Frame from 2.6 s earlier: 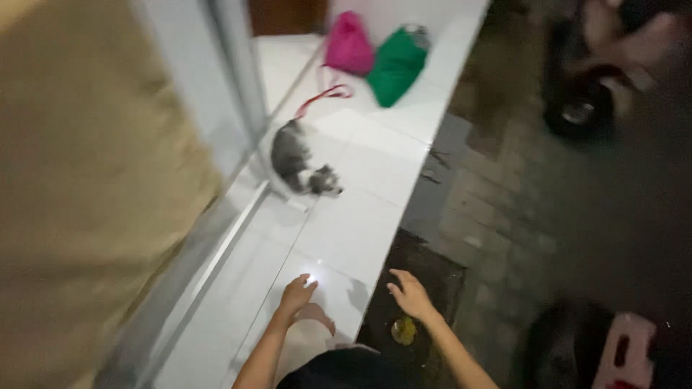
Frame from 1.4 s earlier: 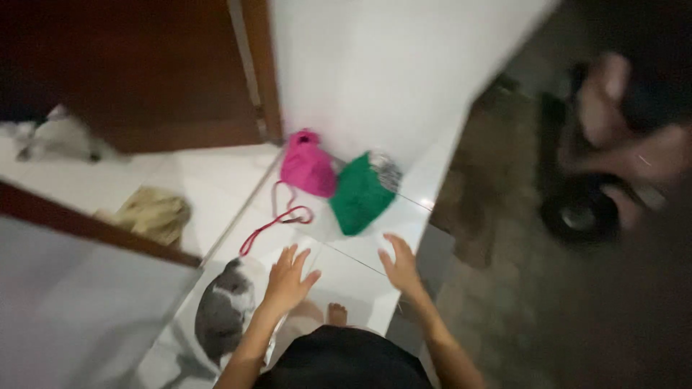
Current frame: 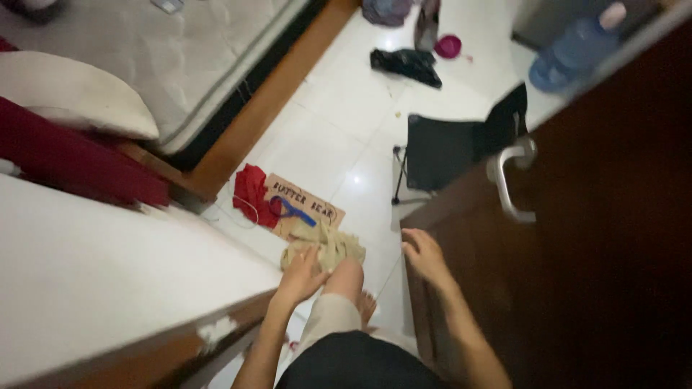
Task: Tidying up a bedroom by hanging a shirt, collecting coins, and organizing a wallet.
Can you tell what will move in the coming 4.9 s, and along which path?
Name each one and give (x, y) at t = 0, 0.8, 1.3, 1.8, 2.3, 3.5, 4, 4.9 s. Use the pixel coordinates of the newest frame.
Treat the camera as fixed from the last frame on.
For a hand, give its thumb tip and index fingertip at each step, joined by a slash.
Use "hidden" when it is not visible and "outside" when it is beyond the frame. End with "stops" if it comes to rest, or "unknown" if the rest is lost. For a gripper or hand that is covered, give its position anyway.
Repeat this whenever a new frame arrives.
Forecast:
brown wallet: hidden outside outside outside outside (225, 14) (195, 5) (187, 4)
left hand: (330, 274)/(314, 242) (292, 121)/(268, 109) (283, 64)/(268, 56) (221, 7)/(213, 3) (206, 26)/(198, 22) (236, 32)/(233, 16) (202, 16)/(180, 17) outside
right hand: (404, 243)/(404, 230) (380, 132)/(382, 129) (358, 36)/(356, 33) outside (251, 43)/(247, 39) outside outside outside

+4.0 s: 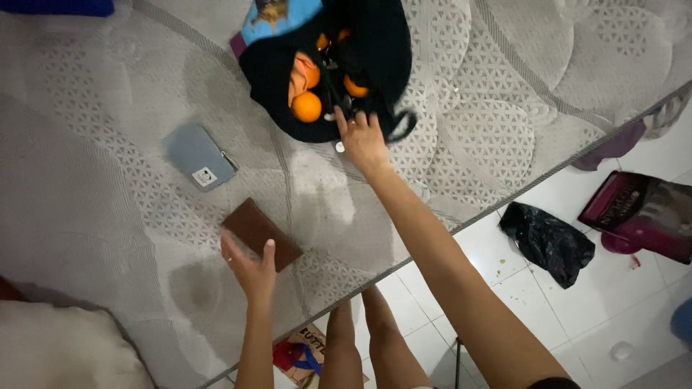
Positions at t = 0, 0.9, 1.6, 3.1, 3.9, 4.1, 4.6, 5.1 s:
brown wallet: (261, 234) (250, 216) stops
black tote bag with colorful print: (328, 65) (396, 129) (285, 246) outside outside outside outside (123, 377)
left hand: (270, 241)/(224, 231) (305, 219)/(313, 227) (252, 283)/(230, 260) outside outside outside outside outside
right hand: (345, 138)/(343, 118) (500, 70)/(495, 83) (325, 373)/(286, 294) outside outside outside outside outside

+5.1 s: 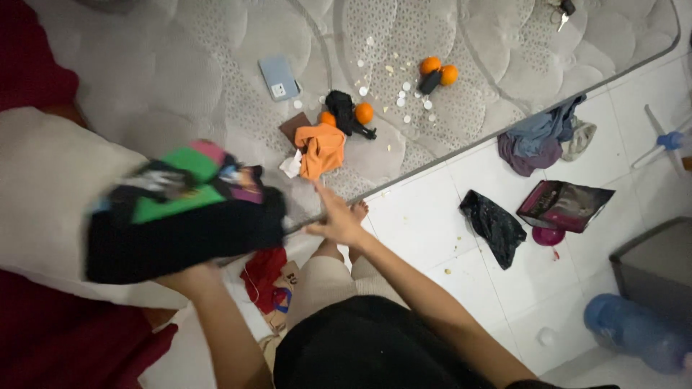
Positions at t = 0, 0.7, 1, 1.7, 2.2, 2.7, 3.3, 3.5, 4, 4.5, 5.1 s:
black tote bag with colorful print: (184, 216) (213, 171) (155, 176) (176, 181) stops
handful of silver coins: (404, 96) (404, 96) (404, 96) (404, 96) (404, 96) (404, 96) (405, 100) (397, 107) (417, 135) (436, 120) (430, 130)
left hand: (183, 225)/(159, 219) (158, 199)/(148, 196) (156, 188)/(139, 183) (295, 146)/(292, 144) (302, 113)/(300, 99) (347, 102)/(341, 89) (359, 104)/(361, 95) (373, 104)/(373, 93) (404, 127)/(402, 110) (393, 125)/(400, 119) (395, 132)/(400, 126)
right hand: (305, 231)/(314, 178) (353, 213)/(364, 187) (353, 198)/(362, 173) (310, 122)/(302, 106) (318, 113)/(318, 106) (348, 95)/(340, 93) (389, 103)/(399, 94) (389, 105)/(396, 104) (423, 127)/(414, 126) (429, 114)/(432, 113) (423, 127)/(430, 123)

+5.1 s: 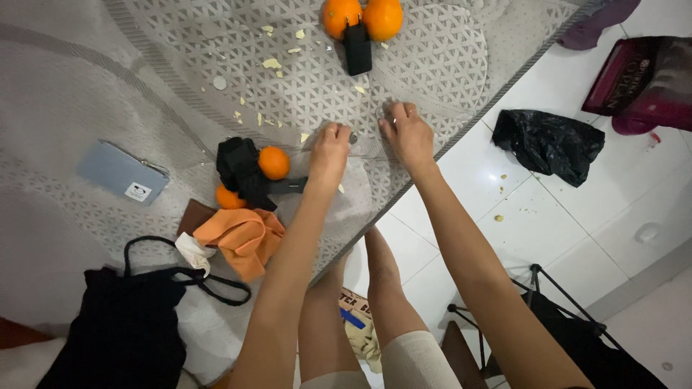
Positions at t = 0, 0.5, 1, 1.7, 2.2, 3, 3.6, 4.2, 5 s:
light blue zip pouch: (123, 173) (123, 173) (123, 173) (123, 173) (123, 173) (123, 173) (123, 173) (123, 173) (137, 197)
handful of silver coins: (396, 121) (393, 126) (361, 164) (316, 170) (255, 182) (196, 177) (194, 157) (185, 161) hidden
left hand: (343, 144)/(347, 130) (351, 149)/(345, 141) (336, 160)/(335, 156) (278, 166)/(298, 159) (251, 171)/(263, 156) (184, 165)/(185, 159) (177, 147)/(189, 142) (169, 159)/(175, 149) (159, 199)/(99, 185)
right hand: (382, 121)/(391, 108) (387, 133)/(379, 117) (359, 156)/(356, 150) (327, 155)/(316, 156) (229, 189)/(219, 177) (226, 82)/(222, 71) (229, 57)/(215, 43) (187, 137)/(181, 141) (180, 214)/(186, 192)

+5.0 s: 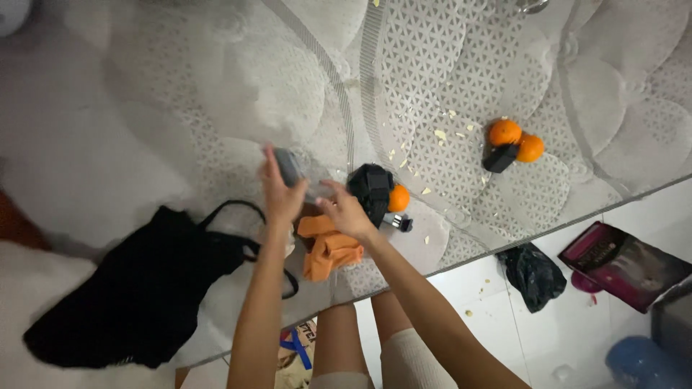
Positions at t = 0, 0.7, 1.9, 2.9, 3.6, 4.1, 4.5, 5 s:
light blue zip pouch: (290, 170) (366, 342) outside outside outside (397, 327) (407, 323) (408, 321)
left hand: (302, 179)/(262, 144) (375, 342)/(331, 290) outside/(372, 385) outside outside (355, 295)/(352, 291) (373, 264)/(371, 261) (377, 262)/(375, 258)
right hand: (318, 200)/(323, 184) outside outside outside (390, 367)/(364, 363) (402, 301)/(394, 306) (415, 299)/(414, 294) (418, 291)/(419, 282)

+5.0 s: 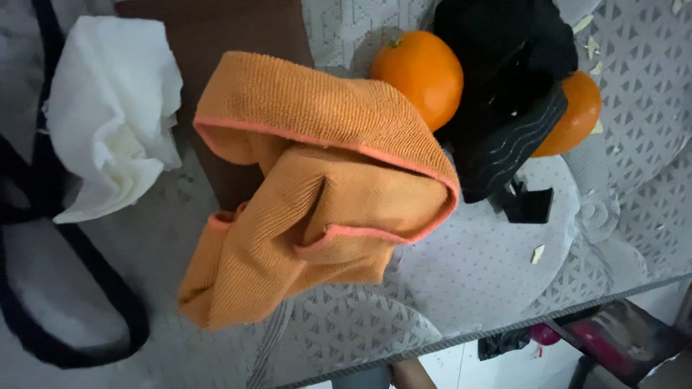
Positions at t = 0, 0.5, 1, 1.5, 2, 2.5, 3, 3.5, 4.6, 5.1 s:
light blue zip pouch: (360, 379) outside outside outside hidden outside hidden outside hidden (282, 210)
handful of silver coins: hidden hidden hidden hidden hidden (494, 373) hidden hidden (381, 330) hidden
left hand: (325, 271)/(321, 264) outside/(286, 381) outside outside unknown
right hand: (387, 332)/(384, 314) (396, 377)/(355, 367) (407, 257)/(352, 289) (443, 300)/(401, 287) outside (548, 302)/(487, 261) unknown

